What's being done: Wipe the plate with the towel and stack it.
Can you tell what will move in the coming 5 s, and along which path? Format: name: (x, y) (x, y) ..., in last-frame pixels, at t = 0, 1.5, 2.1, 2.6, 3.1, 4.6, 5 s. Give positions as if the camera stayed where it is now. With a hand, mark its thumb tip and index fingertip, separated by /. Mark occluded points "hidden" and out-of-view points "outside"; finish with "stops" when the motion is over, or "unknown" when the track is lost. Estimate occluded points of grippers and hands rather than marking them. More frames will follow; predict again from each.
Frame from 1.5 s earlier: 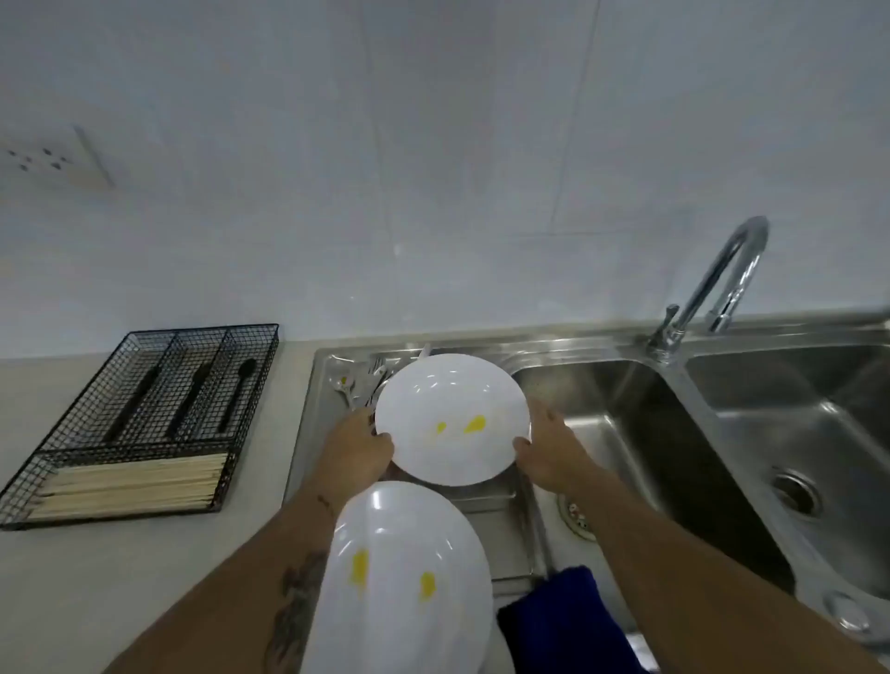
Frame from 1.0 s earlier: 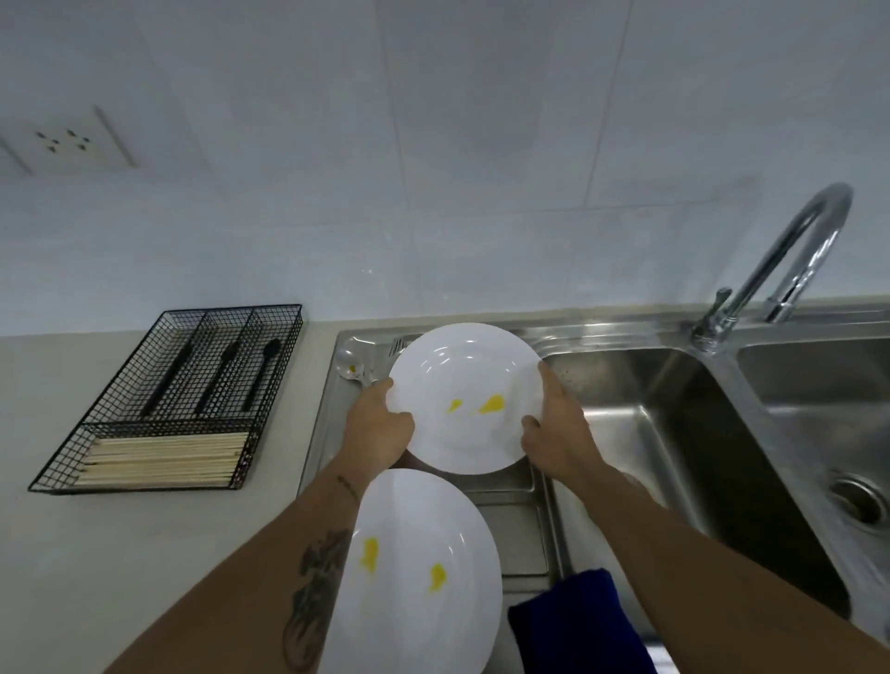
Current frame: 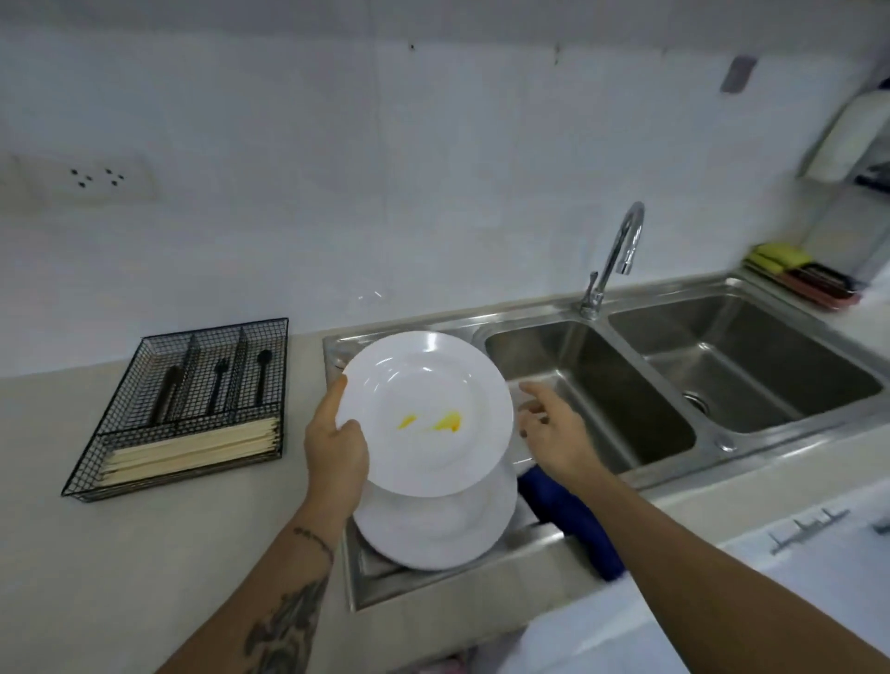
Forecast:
white plate: (424, 413) (417, 419) (394, 400) (385, 372) (374, 389) (386, 299) (448, 276)
blue towel: (570, 517) (448, 429) (422, 359) (363, 372) (402, 327) (421, 274) (401, 250)
left hand: (351, 433)/(347, 379) (341, 424)/(338, 375) (310, 388)/(310, 345) (287, 370)/(288, 323) (280, 376)/(283, 327) (289, 275)/(287, 235) (350, 262)/(354, 223)
right hand: (523, 410)/(518, 383) (431, 469)/(431, 421) (396, 392)/(396, 339) (332, 410)/(320, 352) (382, 342)/(387, 275) (420, 301)/(410, 240) (406, 268)/(403, 200)

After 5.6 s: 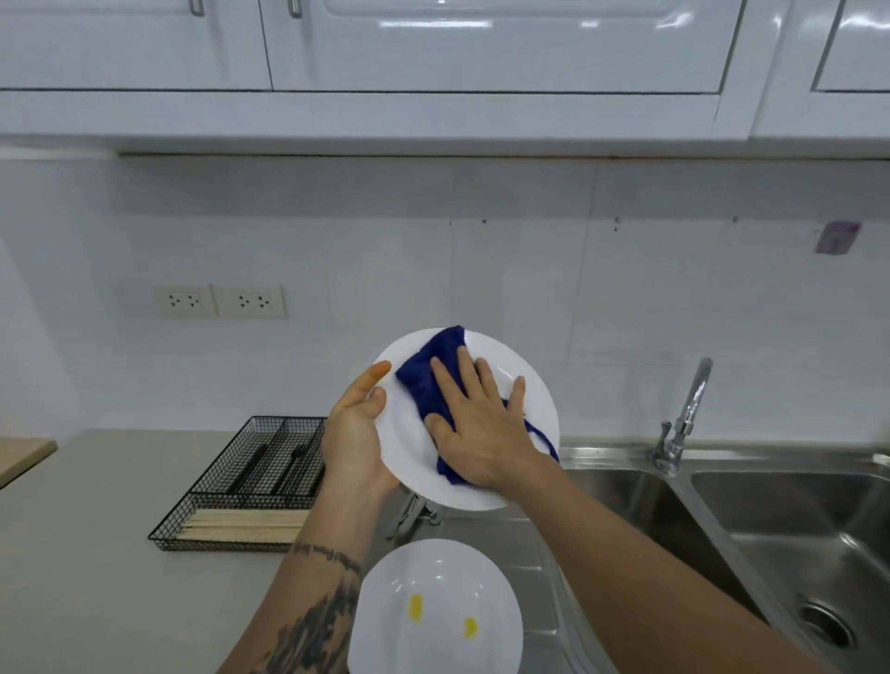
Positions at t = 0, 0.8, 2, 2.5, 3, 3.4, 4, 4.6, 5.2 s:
white plate: (464, 420) (412, 407) (438, 464) (433, 442) (424, 457) (430, 464) (449, 479) (457, 414) (461, 456)
blue towel: (442, 389) (468, 402) (467, 380) (463, 395) (487, 390) (436, 373) (476, 396) (477, 425) (502, 384)
left hand: (384, 397)/(393, 369) (340, 394)/(360, 371) (375, 407)/(393, 384) (364, 394)/(387, 363) (356, 392)/(377, 365) (368, 392)/(387, 364) (390, 400)/(413, 370) (377, 399)/(382, 364) (384, 419)/(397, 381)
right hand: (434, 411)/(438, 359) (481, 414)/(459, 391) (475, 425)/(461, 372) (487, 447)/(463, 391) (500, 426)/(484, 370) (453, 428)/(425, 362) (494, 423)/(452, 374) (470, 497)/(472, 411) (513, 421)/(508, 364)

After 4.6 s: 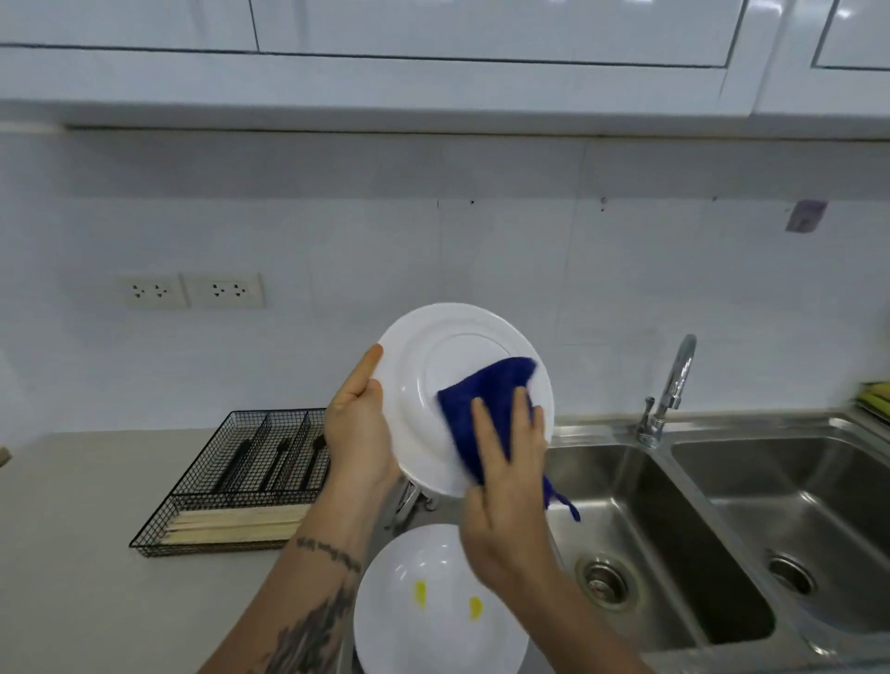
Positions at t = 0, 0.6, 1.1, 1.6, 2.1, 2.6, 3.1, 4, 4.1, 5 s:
white plate: (463, 400) (471, 441) (459, 440) (468, 446) (475, 405) (466, 448) (438, 453) (415, 446) (429, 470) (283, 578)
blue towel: (487, 410) (508, 368) (492, 367) (525, 375) (492, 432) (513, 380) (505, 397) (477, 462) (479, 460) (268, 581)
left hand: (379, 388)/(384, 351) (389, 408)/(401, 369) (376, 401)/(385, 364) (392, 376)/(412, 349) (393, 392)/(395, 360) (400, 400)/(414, 371) (411, 393)/(439, 380) (343, 426)/(331, 387) (357, 437)/(355, 398) (178, 576)/(175, 532)
right hand: (483, 482)/(482, 397) (522, 405)/(511, 348) (511, 407)/(494, 347) (551, 399)/(507, 346) (482, 509)/(490, 416) (524, 410)/(516, 349) (515, 394)/(483, 360) (508, 475)/(471, 431) (506, 470)/(476, 431) (293, 618)/(258, 548)

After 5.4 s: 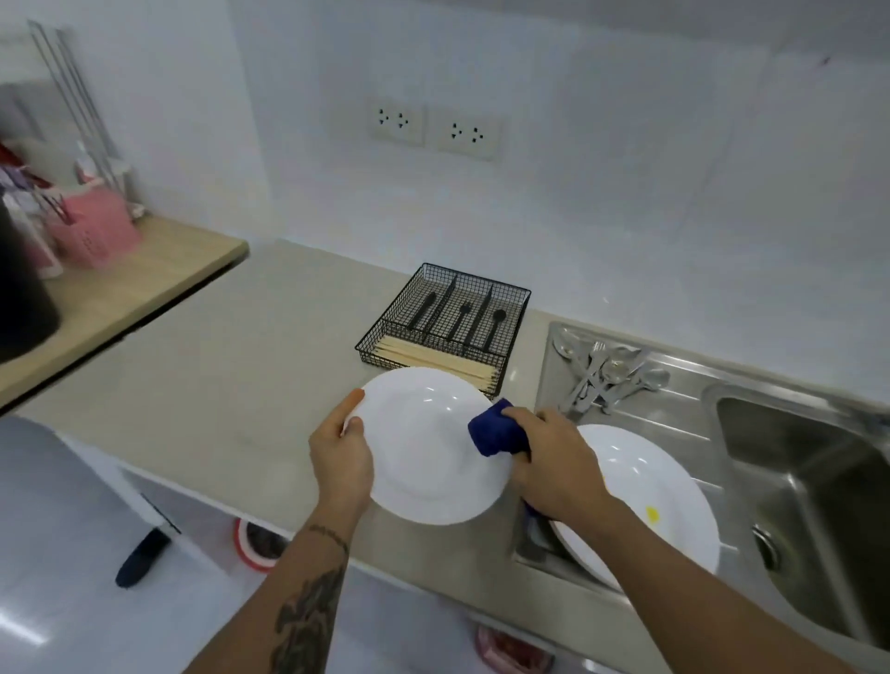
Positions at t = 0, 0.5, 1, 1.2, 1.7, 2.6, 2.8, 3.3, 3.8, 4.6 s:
white plate: (640, 503) (640, 503) (640, 503) (640, 503) (635, 509) (636, 495) (620, 494) (650, 460) (660, 415) (631, 374)
blue towel: (498, 431) (523, 429) (604, 443) (657, 457) (726, 503) (699, 518) (692, 512) (609, 448) (612, 380) (628, 379)
left hand: (355, 425)/(363, 393) (354, 432)/(364, 405) (366, 428)/(362, 401) (483, 423)/(486, 398) (559, 479)/(543, 439) (553, 459)/(567, 414) (542, 454)/(554, 406) (563, 400)/(575, 353) (572, 352)/(584, 309) (547, 309)/(548, 267)
right hand: (516, 453)/(504, 406) (531, 443)/(515, 407) (621, 449)/(596, 414) (672, 463)/(649, 426) (744, 512)/(719, 475) (715, 524)/(685, 490) (709, 516)/(682, 479) (623, 488)/(608, 427) (612, 416)/(618, 350) (595, 428)/(620, 353)

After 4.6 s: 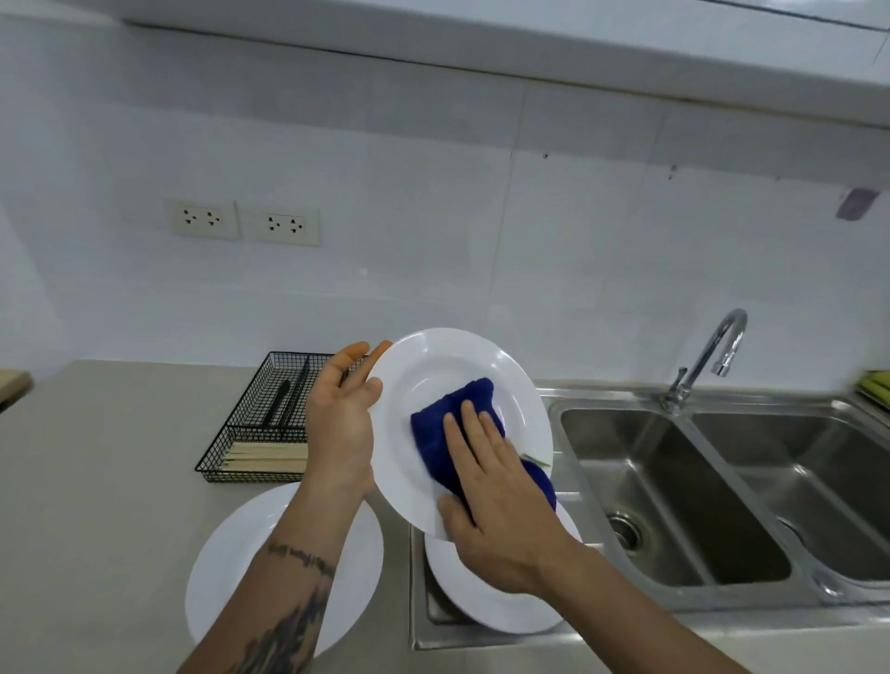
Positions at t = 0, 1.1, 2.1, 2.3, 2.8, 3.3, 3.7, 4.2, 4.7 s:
white plate: (459, 434) (478, 456) (474, 408) (482, 403) (449, 359) (475, 384) (486, 417) (493, 386) (502, 365)
blue towel: (463, 436) (499, 377) (511, 396) (478, 445) (488, 396) (563, 383) (518, 328) (542, 338) (519, 383)
left hand: (381, 389)/(372, 351) (422, 376)/(447, 348) (409, 368)/(422, 339) (409, 366)/(418, 338) (384, 343)/(390, 318) (412, 346)/(424, 302) (446, 350)/(458, 304) (427, 343)/(427, 299) (439, 340)/(436, 303)
right hand: (446, 490)/(451, 415) (501, 391)/(503, 323) (505, 419)/(514, 354) (478, 458)/(474, 392) (510, 414)/(484, 374) (559, 375)/(547, 326) (520, 378)/(506, 305) (545, 366)/(545, 297) (497, 434)/(523, 359)

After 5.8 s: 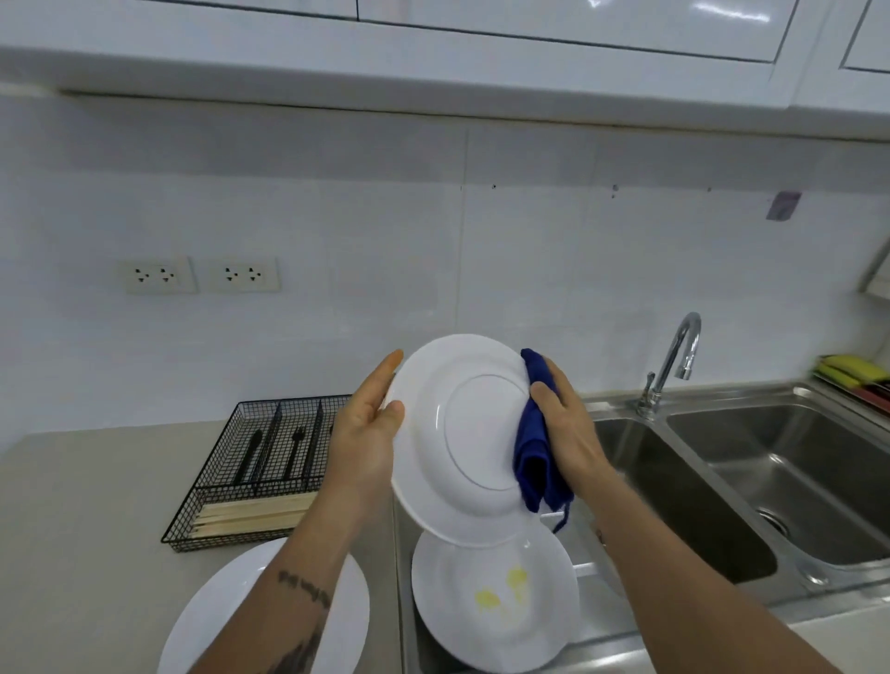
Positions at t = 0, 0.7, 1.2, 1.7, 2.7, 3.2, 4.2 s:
white plate: (466, 439) (479, 406) (467, 431) (458, 428) (443, 384) (424, 420) (389, 529)
blue towel: (540, 438) (490, 413) (492, 409) (512, 461) (509, 430) (508, 517) (369, 527)
left hand: (403, 403)/(403, 352) (413, 373)/(405, 318) (412, 378)/(401, 314) (396, 385)/(376, 326) (401, 361)/(418, 318) (353, 404)/(329, 356) (308, 495)/(294, 455)
right hand: (532, 384)/(528, 354) (462, 440)/(480, 369) (495, 341)/(480, 313) (525, 408)/(523, 370) (512, 398)/(499, 369) (483, 483)/(454, 447) (373, 556)/(342, 487)

